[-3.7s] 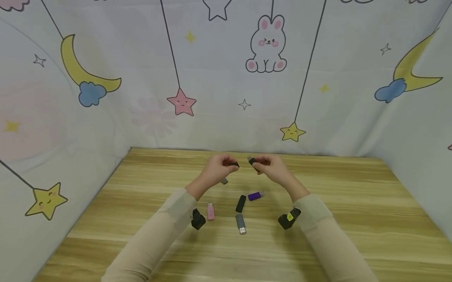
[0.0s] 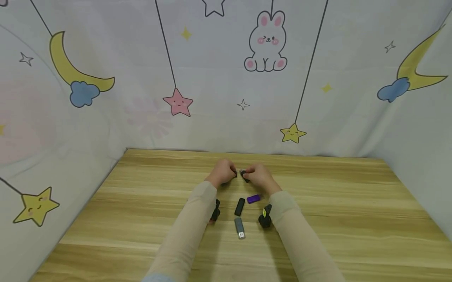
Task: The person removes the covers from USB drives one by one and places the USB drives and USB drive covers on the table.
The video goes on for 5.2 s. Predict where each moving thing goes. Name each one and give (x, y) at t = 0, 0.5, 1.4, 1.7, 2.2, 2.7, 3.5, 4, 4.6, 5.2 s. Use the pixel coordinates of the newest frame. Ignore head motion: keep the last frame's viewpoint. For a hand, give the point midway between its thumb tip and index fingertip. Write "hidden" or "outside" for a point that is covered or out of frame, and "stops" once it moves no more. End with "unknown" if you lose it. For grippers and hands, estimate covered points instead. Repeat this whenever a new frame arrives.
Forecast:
left hand: (232, 173) (231, 173) (232, 171) (232, 170) (233, 165) (238, 174) (239, 197) (236, 214) (235, 224) (233, 232)
right hand: (240, 174) (241, 172) (241, 172) (241, 171) (247, 169) (246, 171) (242, 191) (240, 205) (236, 216) (234, 220)

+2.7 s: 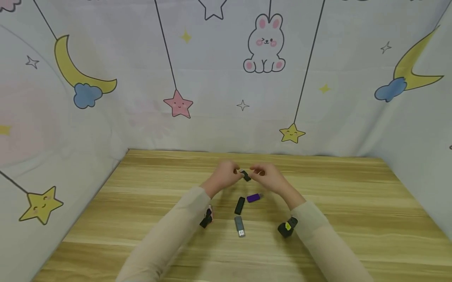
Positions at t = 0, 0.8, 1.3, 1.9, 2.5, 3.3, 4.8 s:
left hand: (238, 173) (239, 197) (236, 213) (235, 223) (233, 231) stops
right hand: (246, 171) (242, 190) (240, 204) (236, 215) (234, 219) (233, 222) (236, 229)

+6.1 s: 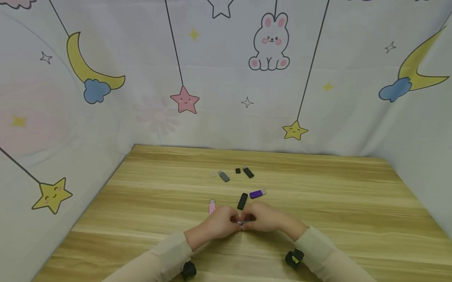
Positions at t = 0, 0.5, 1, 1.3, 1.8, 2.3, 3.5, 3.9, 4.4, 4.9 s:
grey USB drive: (247, 222) (249, 223) (250, 229) (251, 229) (251, 230) (251, 231) (262, 218) (269, 200) (275, 183) (277, 170)
clear USB cover: (239, 223) (241, 224) (243, 230) (244, 231) (244, 231) (244, 232) (240, 213) (244, 200) (253, 179) (257, 167)
left hand: (236, 225) (239, 227) (241, 231) (241, 233) (242, 234) (243, 234) (238, 214) (243, 202) (250, 181) (255, 168)
right hand: (237, 225) (239, 227) (242, 232) (242, 234) (242, 234) (243, 234) (256, 219) (262, 202) (269, 184) (271, 171)

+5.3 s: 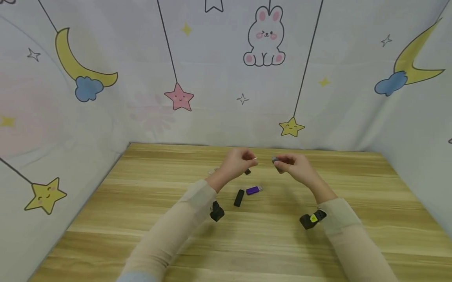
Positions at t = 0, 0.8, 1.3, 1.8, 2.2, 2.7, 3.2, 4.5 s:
grey USB drive: (276, 162) (277, 161) (277, 162) (278, 166) (278, 170) stops
clear USB cover: (256, 159) (262, 160) (264, 160) (266, 165) (266, 168) (268, 170) stops
left hand: (253, 161) (258, 160) (261, 161) (263, 165) (263, 167) stops

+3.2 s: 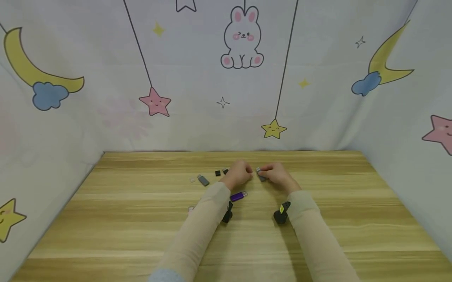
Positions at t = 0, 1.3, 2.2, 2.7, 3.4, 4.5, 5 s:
left hand: (248, 173) (249, 173) (248, 172) (244, 167) (235, 170) (200, 188) (190, 198)
right hand: (254, 172) (255, 171) (257, 170) (257, 167) (247, 164) (205, 193) (192, 209)

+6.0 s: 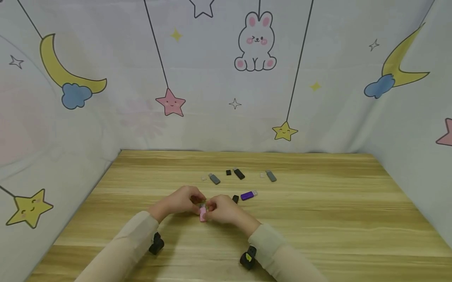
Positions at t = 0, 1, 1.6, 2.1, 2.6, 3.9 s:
pink USB drive: (203, 214) (205, 211) (206, 210) (208, 211) (217, 215) (229, 226)
clear USB cover: (203, 206) (201, 206) (201, 208) (201, 210) (211, 215) (221, 225)
left hand: (200, 204) (201, 207) (199, 209) (200, 211) (210, 216) (219, 226)
right hand: (202, 214) (201, 212) (199, 212) (200, 211) (209, 217) (219, 227)

